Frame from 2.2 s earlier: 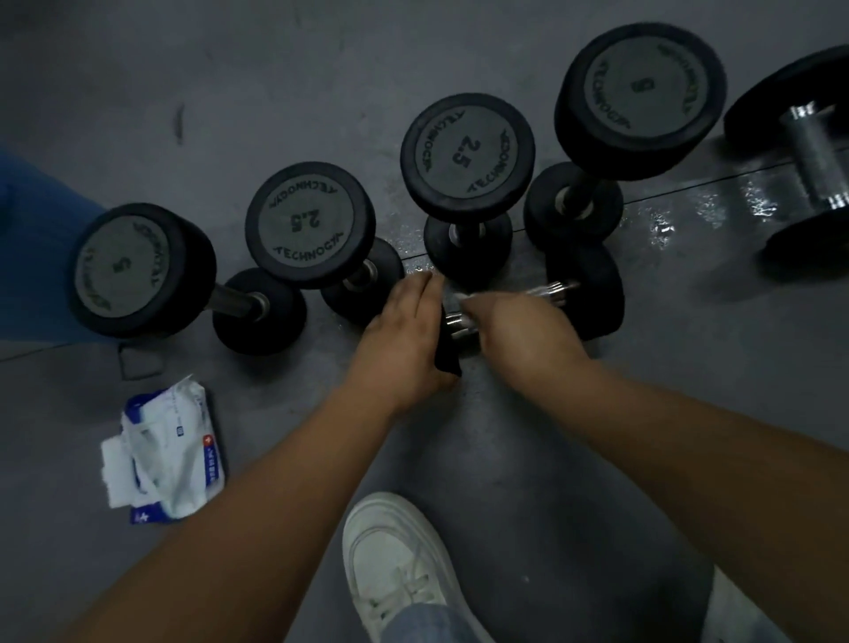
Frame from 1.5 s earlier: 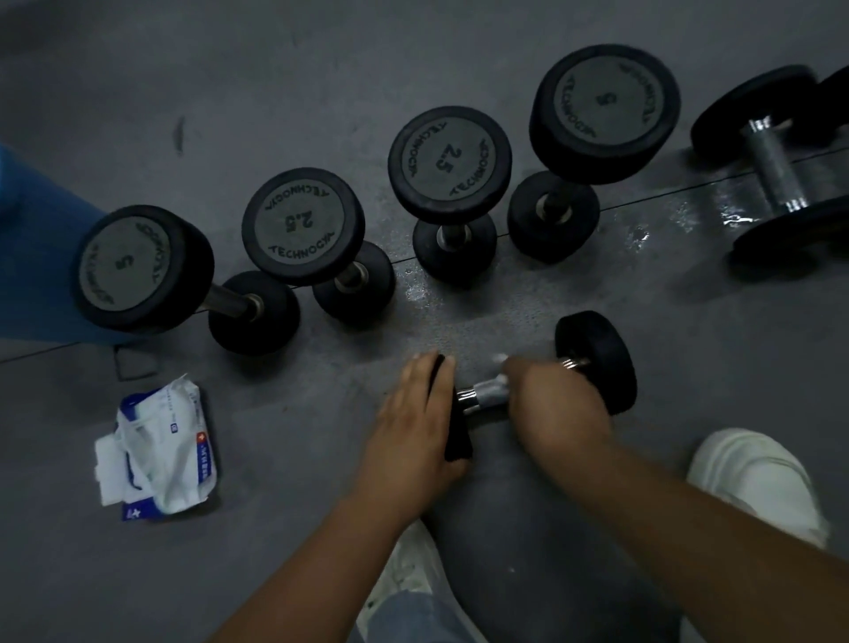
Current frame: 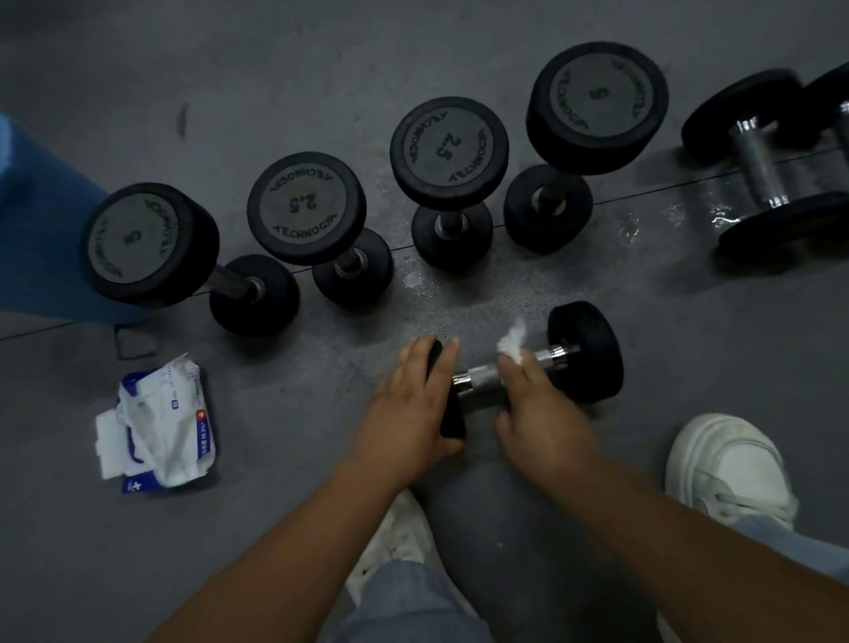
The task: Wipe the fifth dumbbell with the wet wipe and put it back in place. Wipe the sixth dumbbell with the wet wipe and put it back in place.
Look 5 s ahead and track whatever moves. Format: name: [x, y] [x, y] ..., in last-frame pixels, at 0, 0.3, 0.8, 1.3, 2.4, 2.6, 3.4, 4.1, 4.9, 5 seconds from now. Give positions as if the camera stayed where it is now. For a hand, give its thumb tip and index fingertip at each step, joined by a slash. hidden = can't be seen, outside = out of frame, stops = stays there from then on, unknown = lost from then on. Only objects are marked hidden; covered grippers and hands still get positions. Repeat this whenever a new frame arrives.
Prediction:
black 5 kg dumbbell: [515, 370] [503, 334] [488, 287] [503, 330] [534, 441] [514, 378] [495, 310] [496, 312] [674, 248] [666, 247]
white wet wipe: [512, 342] [518, 357] [490, 259] [505, 300] [509, 432] [521, 332] [460, 295] [505, 278] [837, 203] [832, 203]
left hand: [465, 447]/[453, 334] [450, 389]/[413, 307] [443, 325]/[407, 256] [461, 378]/[427, 312] [483, 501]/[447, 399] [475, 399]/[442, 332] [449, 378]/[414, 272] [454, 380]/[423, 283] [752, 312]/[797, 162] [737, 311]/[793, 162]
right hand: [506, 407]/[491, 342] [527, 355]/[510, 338] [491, 317]/[481, 251] [509, 357]/[489, 304] [523, 440]/[498, 407] [523, 375]/[517, 314] [480, 345]/[449, 291] [505, 330]/[486, 283] [802, 301]/[814, 212] [801, 290]/[814, 208]

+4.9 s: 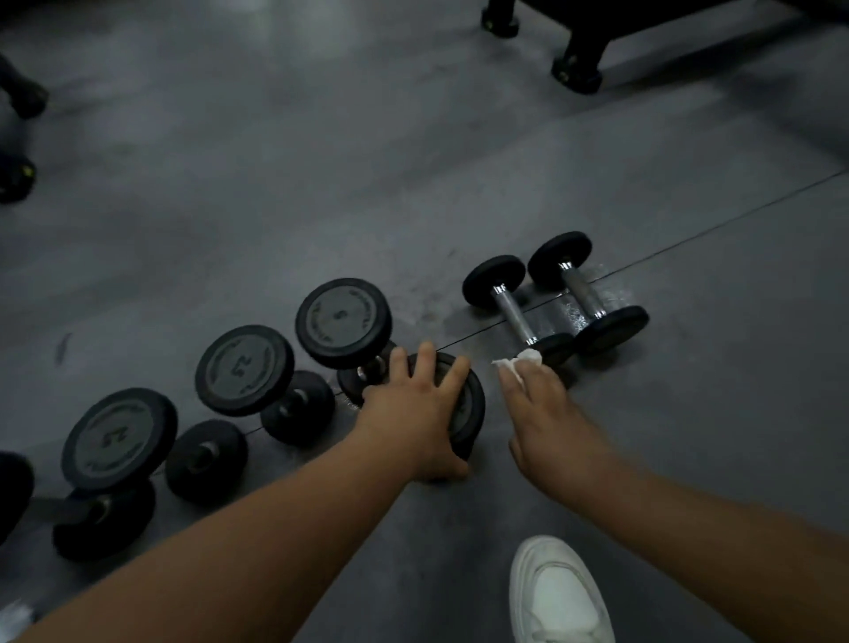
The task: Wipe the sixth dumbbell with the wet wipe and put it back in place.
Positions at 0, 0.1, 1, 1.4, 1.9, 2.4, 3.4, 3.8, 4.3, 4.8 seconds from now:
black 5 kg dumbbell: [438, 408] [434, 407] [440, 314] stops
small thin-plate black dumbbell: [513, 314] [513, 314] [513, 314] [513, 313] [512, 360] [353, 537] [278, 576] [289, 541] [300, 547] [299, 552]
white wet wipe: [520, 362] [524, 359] [522, 240] hidden hidden hidden [249, 576] [252, 562] [253, 581] [257, 569]
left hand: [470, 466]/[468, 348] [464, 465]/[469, 347] [466, 332]/[468, 243] [533, 385]/[525, 352] [498, 423]/[510, 403] outside/[253, 538] outside/[205, 552] [244, 620]/[230, 514] [253, 632]/[223, 522] [255, 628]/[222, 529]
right hand: [526, 439]/[510, 371] [529, 427]/[515, 364] [511, 284]/[514, 245] [506, 318]/[517, 312] [495, 363]/[511, 367] [349, 528]/[346, 540] [260, 627]/[234, 574] [255, 563]/[253, 551] [255, 560]/[258, 547] [256, 570]/[258, 561]

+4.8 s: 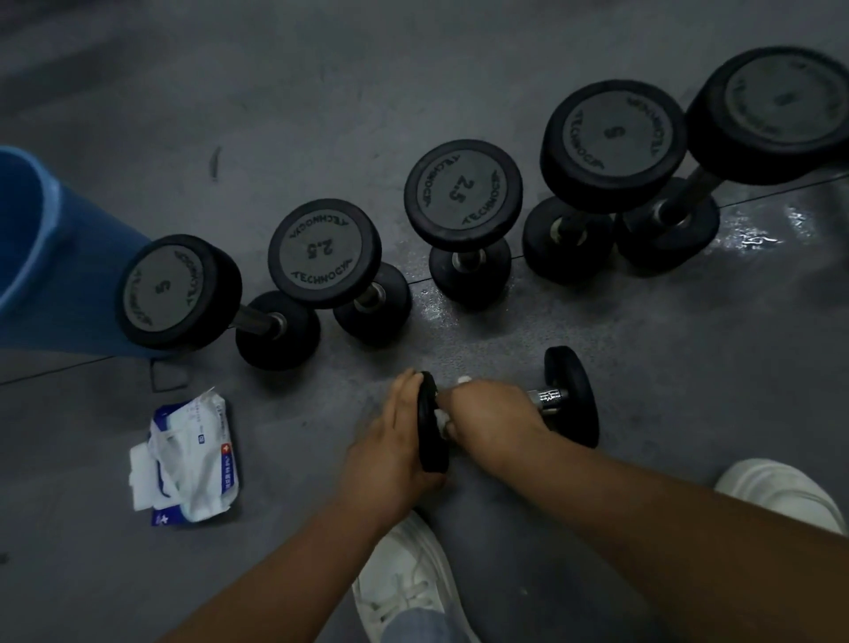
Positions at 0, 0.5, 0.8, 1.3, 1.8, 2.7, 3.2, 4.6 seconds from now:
white wet wipe: [448, 414] [450, 405] [469, 435] [462, 429] [459, 403] [456, 400] [448, 417] [454, 415]
right hand: [451, 415]/[446, 406] [441, 412]/[439, 404] [467, 433]/[464, 422] [444, 430]/[435, 429] [436, 400]/[437, 407] [472, 394]/[449, 395] [452, 426]/[438, 420] [464, 438]/[458, 436]

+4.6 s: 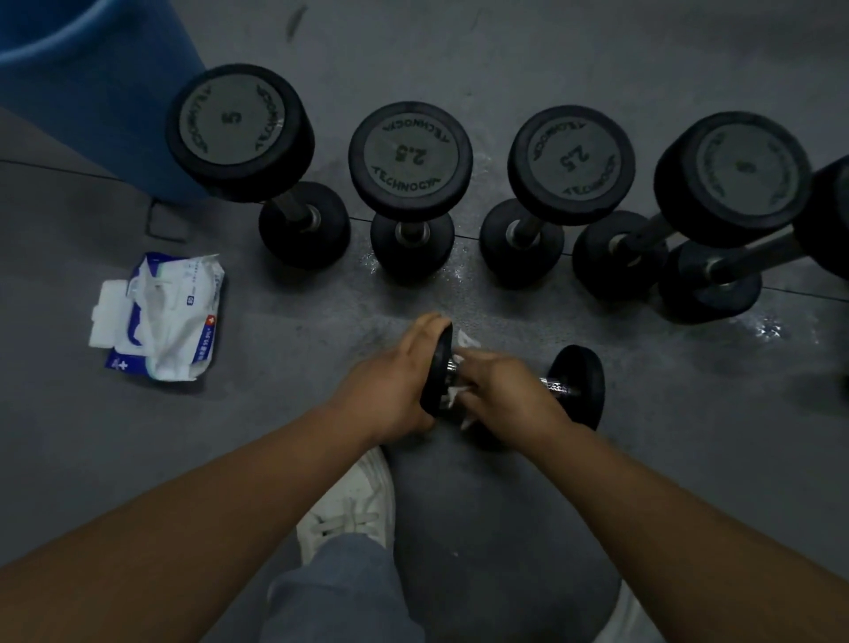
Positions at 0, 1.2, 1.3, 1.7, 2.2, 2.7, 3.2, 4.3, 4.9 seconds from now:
white wet wipe: [462, 375] [463, 381] [463, 358] [458, 390] [461, 372] [450, 378] [493, 322] [462, 368] [453, 381]
right hand: [464, 400]/[458, 395] [492, 339]/[481, 317] [465, 390]/[454, 338] [461, 427]/[454, 361] [451, 384]/[456, 362] [451, 366]/[445, 356] [511, 333]/[500, 313] [474, 331]/[472, 315] [450, 381]/[456, 365]

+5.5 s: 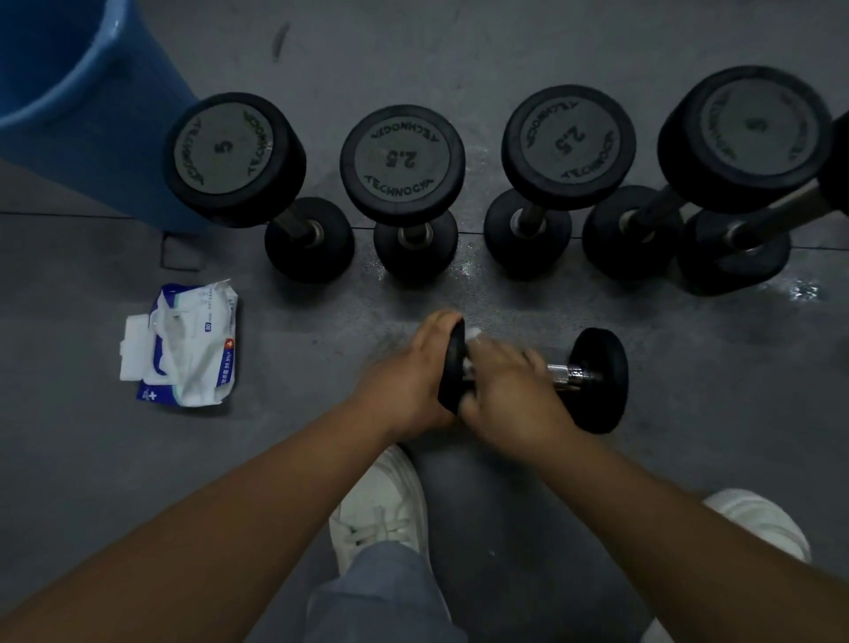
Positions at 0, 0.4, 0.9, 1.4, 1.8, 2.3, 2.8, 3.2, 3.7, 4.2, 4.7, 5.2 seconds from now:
small thin-plate black dumbbell: [531, 374] [530, 368] [529, 371] [530, 372] [530, 381] [528, 386] [529, 382] [530, 381] [580, 395] [589, 422] [582, 426] [582, 396]
white wet wipe: [472, 339] [471, 382] [467, 382] [474, 377] [489, 389] [478, 362] [480, 365] [481, 364] [521, 387] [562, 428] [598, 401] [614, 390]
left hand: [460, 414]/[459, 314] [463, 414]/[464, 312] [455, 414]/[458, 311] [455, 418]/[461, 316] [462, 418]/[455, 321] [462, 414]/[452, 329] [468, 411]/[452, 324] [467, 419]/[454, 322] [518, 437]/[496, 393] [582, 531]/[515, 437] [567, 521]/[520, 453] [515, 442]/[509, 347]
right hand: [467, 392]/[468, 348] [470, 370]/[470, 354] [472, 378]/[467, 365] [472, 370]/[471, 363] [489, 382]/[481, 394] [462, 345]/[445, 356] [462, 364]/[453, 370] [467, 368]/[461, 376] [516, 373]/[510, 400] [548, 422]/[547, 429] [572, 394]/[572, 387] [617, 376]/[612, 362]

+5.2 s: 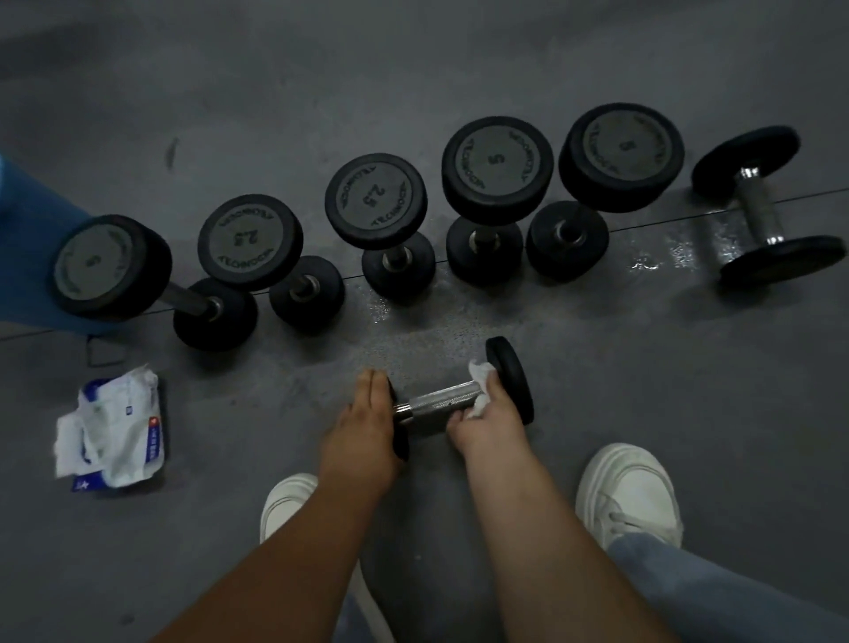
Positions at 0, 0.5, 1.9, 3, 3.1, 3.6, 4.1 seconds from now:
white wet wipe: [479, 384] [472, 376] [477, 386] [473, 417] [474, 416] [461, 379] [467, 371]
left hand: [401, 450]/[379, 369] [403, 454]/[381, 373] [403, 456]/[383, 375] [404, 458]/[384, 373] [403, 454]/[383, 373] [405, 451]/[388, 378] [406, 458]/[388, 384]
right hand: [479, 372]/[473, 362] [471, 350]/[460, 363] [466, 357]/[461, 364] [474, 406]/[482, 406] [479, 400]/[477, 391] [469, 388]/[474, 379] [476, 361]/[461, 371]

